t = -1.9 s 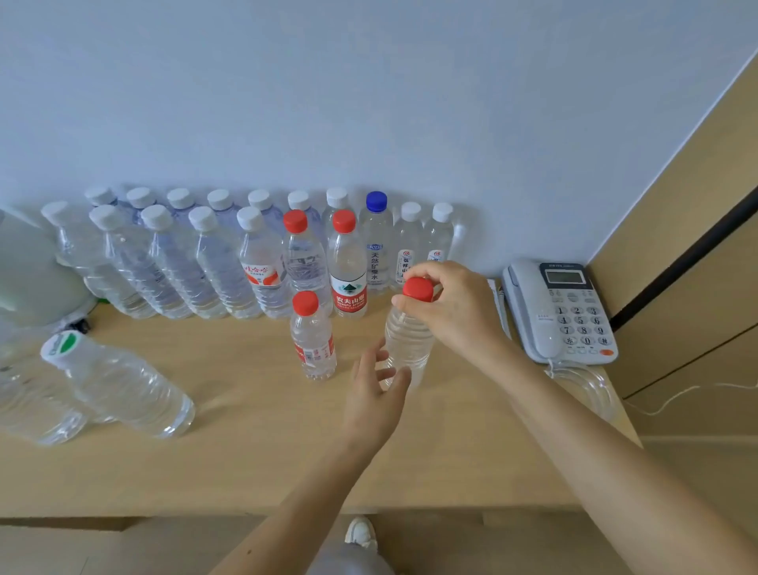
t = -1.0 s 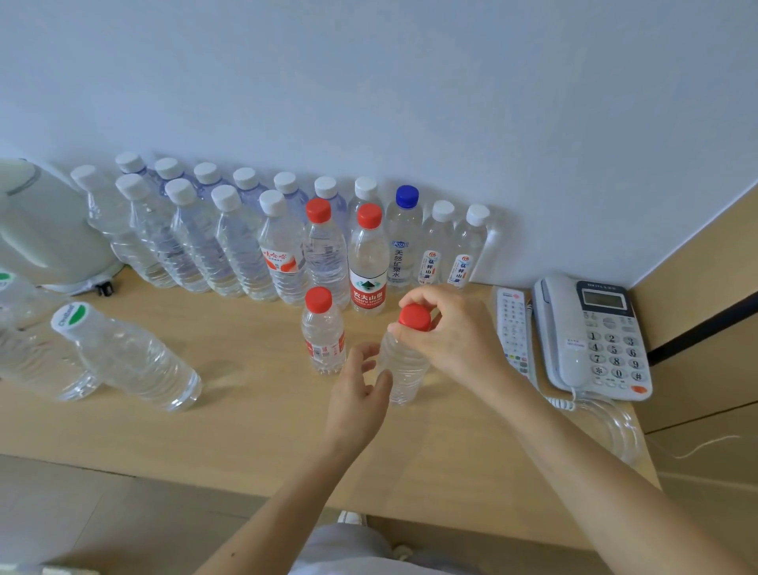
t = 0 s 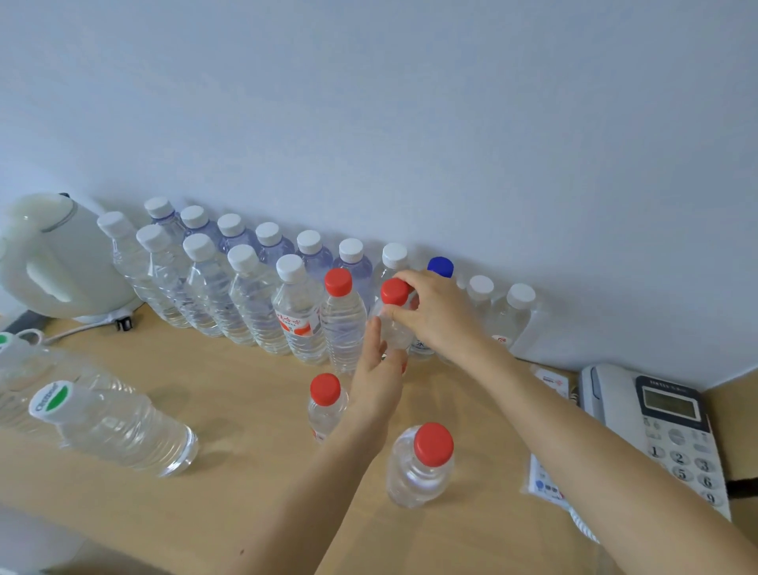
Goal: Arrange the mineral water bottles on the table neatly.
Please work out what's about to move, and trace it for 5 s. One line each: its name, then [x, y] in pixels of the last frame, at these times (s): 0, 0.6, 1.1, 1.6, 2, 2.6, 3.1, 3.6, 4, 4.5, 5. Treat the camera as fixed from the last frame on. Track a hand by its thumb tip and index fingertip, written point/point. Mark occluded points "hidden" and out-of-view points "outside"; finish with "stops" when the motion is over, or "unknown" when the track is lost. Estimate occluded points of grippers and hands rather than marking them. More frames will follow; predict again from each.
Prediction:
clear unlabelled bottle with red cap: [419, 468] [419, 468] [419, 468] [418, 455] [406, 390] [382, 336] [388, 335] [390, 347] [406, 394] [411, 421] [410, 432]
red-capped bottle with red and white mountain label: [393, 320] [463, 373] [461, 385] [460, 375] stops
left hand: [400, 344]/[379, 305] [454, 358]/[457, 339] [415, 388]/[436, 367] [443, 488]/[435, 409] [420, 425]/[386, 364] [412, 384]/[378, 327] [419, 383]/[391, 328] [418, 392]/[390, 335] [420, 437]/[391, 375] [415, 457]/[400, 403] [320, 369]/[331, 343]
right hand: [380, 306]/[387, 286] [457, 341]/[470, 325] [427, 386]/[435, 343] [406, 446]/[400, 410] [387, 373]/[390, 343] [365, 317]/[366, 293] [372, 309]/[374, 279] [372, 324]/[376, 302] [385, 372]/[390, 345] [393, 412]/[394, 379] [336, 296]/[339, 273]

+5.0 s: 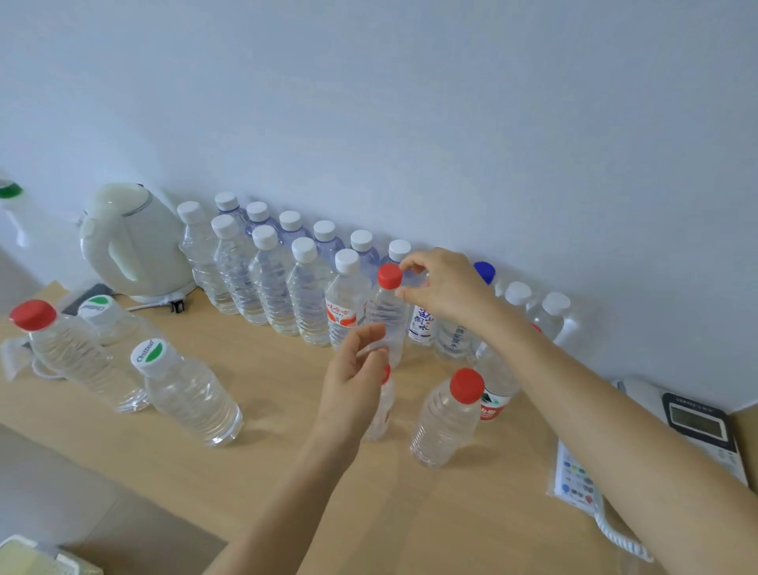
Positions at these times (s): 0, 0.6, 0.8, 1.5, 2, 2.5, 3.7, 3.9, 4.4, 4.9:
clear unlabelled bottle with red cap: [387, 314] [388, 320] [381, 326] [288, 410] stops
clear bottle with green and white cap: [122, 328] [122, 328] [122, 328] [122, 328] [122, 328] [117, 354] [334, 319] [377, 321] [386, 313] [382, 311]
left hand: [380, 350]/[393, 326] [365, 334]/[377, 307] [356, 338]/[367, 314] [277, 416]/[259, 396] [189, 421]/[188, 406] [80, 371]/[72, 352] [336, 318]/[352, 280] [373, 315]/[387, 288] [367, 315]/[393, 284] [366, 323]/[393, 280]
right hand: [394, 288]/[396, 269] [378, 294]/[382, 283] [365, 301]/[372, 286] [248, 394]/[250, 366] [201, 370]/[214, 343] [59, 330]/[87, 298] [311, 271]/[316, 257] [361, 278]/[364, 265] [385, 275]/[387, 263] [383, 272]/[384, 258]

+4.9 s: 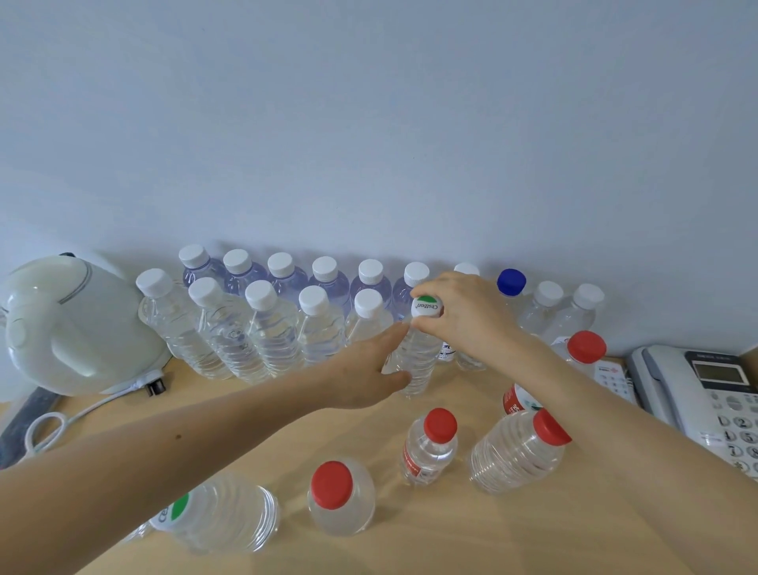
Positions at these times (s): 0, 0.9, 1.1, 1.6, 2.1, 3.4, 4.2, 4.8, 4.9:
clear bottle with green and white cap: [219, 515] [219, 515] [212, 516] [280, 408] [417, 381] [469, 349] stops
clear unlabelled bottle with red cap: [7, 525] [7, 525] [7, 525] [7, 525] [7, 525] [7, 525] [7, 525] [8, 536] [50, 512]
left hand: [411, 372]/[424, 313] outside/[149, 458] [229, 570]/[204, 479] [289, 457]/[255, 400] [396, 380]/[400, 351] [473, 378]/[474, 338] [167, 522]/[168, 497] [23, 567]/[9, 499] [50, 553]/[33, 481]
right hand: [415, 309]/[408, 290] [141, 503]/[145, 454] [154, 552]/[152, 504] [240, 419]/[255, 390] [413, 361]/[426, 346] [474, 329]/[476, 305] [201, 487]/[194, 441] outside outside

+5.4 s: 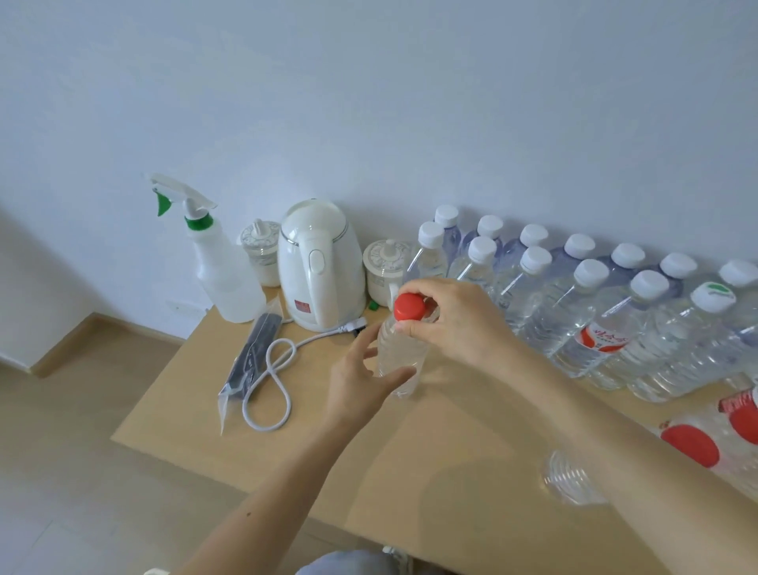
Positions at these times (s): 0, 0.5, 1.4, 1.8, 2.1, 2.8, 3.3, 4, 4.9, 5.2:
clear unlabelled bottle with red cap: [604, 472] [604, 472] [604, 472] [623, 465] [612, 457] [493, 364] [470, 326] stops
clear unlabelled bottle with red cap: [403, 346] [418, 311] [421, 321] stops
left hand: [413, 368]/[393, 322] [431, 329]/[407, 292] [508, 448]/[500, 402] [652, 518]/[585, 444] [633, 508]/[583, 436] [483, 413]/[472, 370] [474, 384]/[456, 337] [567, 444]/[573, 407] outside outside
right hand: [392, 324]/[397, 303] [413, 283]/[411, 260] [584, 381]/[575, 351] [667, 467]/[643, 405] [665, 475]/[636, 422] [499, 348]/[506, 325] [464, 303]/[472, 280] [575, 362]/[572, 332] outside outside

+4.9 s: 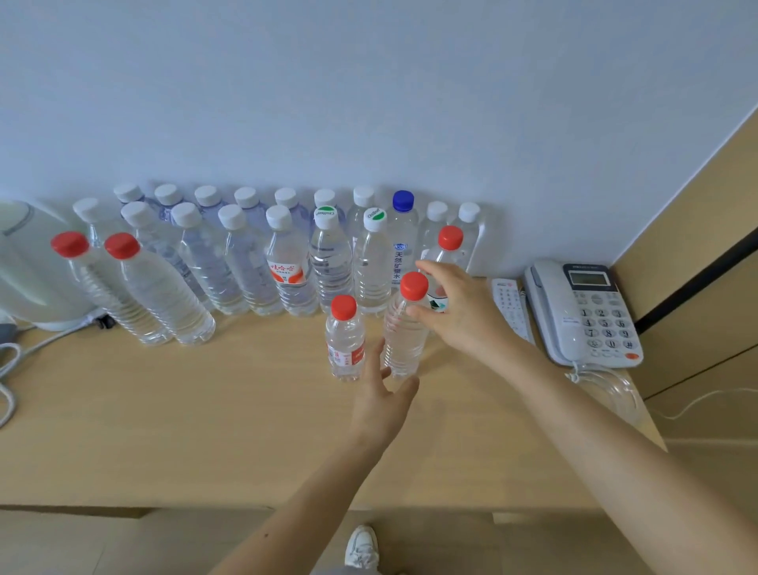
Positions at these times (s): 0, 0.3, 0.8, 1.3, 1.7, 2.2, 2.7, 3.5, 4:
clear unlabelled bottle with red cap: [405, 328] [404, 333] [347, 375] [220, 321] [213, 293] stops
red-capped bottle with red and white mountain label: [443, 267] [443, 267] [443, 267] [443, 267] [443, 267] [443, 267] [443, 267] [443, 267] [440, 284]
left hand: [415, 375]/[388, 329] [423, 372]/[390, 325] [359, 414]/[325, 379] [212, 350]/[194, 321] [197, 324]/[186, 299] [201, 328]/[191, 302] [268, 377]/[272, 345] [442, 349]/[425, 313] [454, 315]/[427, 290]
right hand: [406, 303]/[411, 259] [393, 307]/[406, 291] [309, 353]/[331, 327] [162, 295]/[186, 275] [159, 268]/[177, 250] [166, 264]/[176, 237] [239, 298]/[240, 268] [453, 281]/[450, 249] [434, 258]/[436, 239]

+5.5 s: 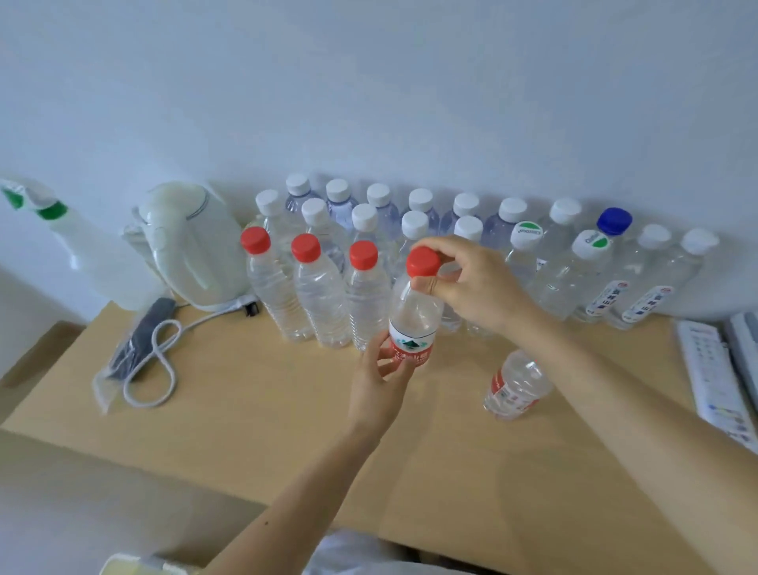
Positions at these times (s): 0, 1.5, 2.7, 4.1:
small bottle with red cap and red label: [518, 384] [521, 383] [521, 313] [455, 327]
left hand: [413, 355]/[402, 328] [515, 430]/[499, 384] [542, 378]/[518, 340] [460, 372]/[446, 329]
right hand: [404, 280]/[404, 249] [533, 368]/[513, 343] [534, 238]/[529, 209] [449, 310]/[458, 276]

